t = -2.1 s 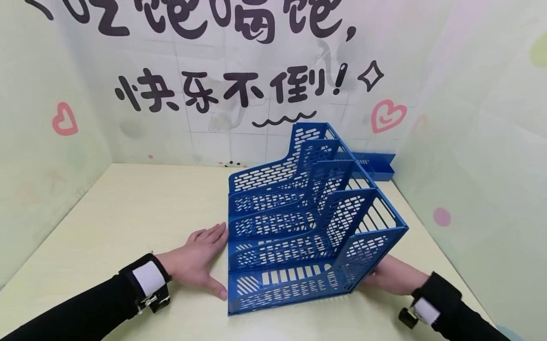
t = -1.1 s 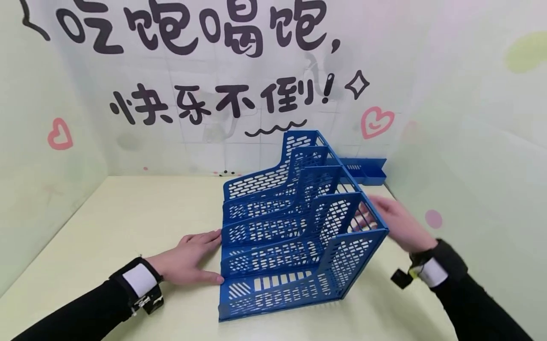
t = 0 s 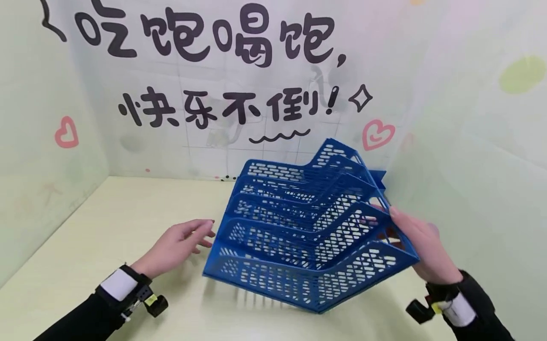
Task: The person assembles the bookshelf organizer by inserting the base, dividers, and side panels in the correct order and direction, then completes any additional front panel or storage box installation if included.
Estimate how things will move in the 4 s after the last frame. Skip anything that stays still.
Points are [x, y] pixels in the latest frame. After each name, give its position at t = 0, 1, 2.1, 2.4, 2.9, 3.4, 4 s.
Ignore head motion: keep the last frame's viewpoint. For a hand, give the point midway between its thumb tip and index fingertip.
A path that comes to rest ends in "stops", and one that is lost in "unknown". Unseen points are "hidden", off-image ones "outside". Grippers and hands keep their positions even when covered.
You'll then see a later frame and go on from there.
blue slotted file organizer: [308, 237] [263, 228] [256, 223] [246, 219] [246, 222] [250, 223] [260, 219]
left hand: [205, 222] [193, 201] [184, 200] [174, 198] [176, 199] unknown

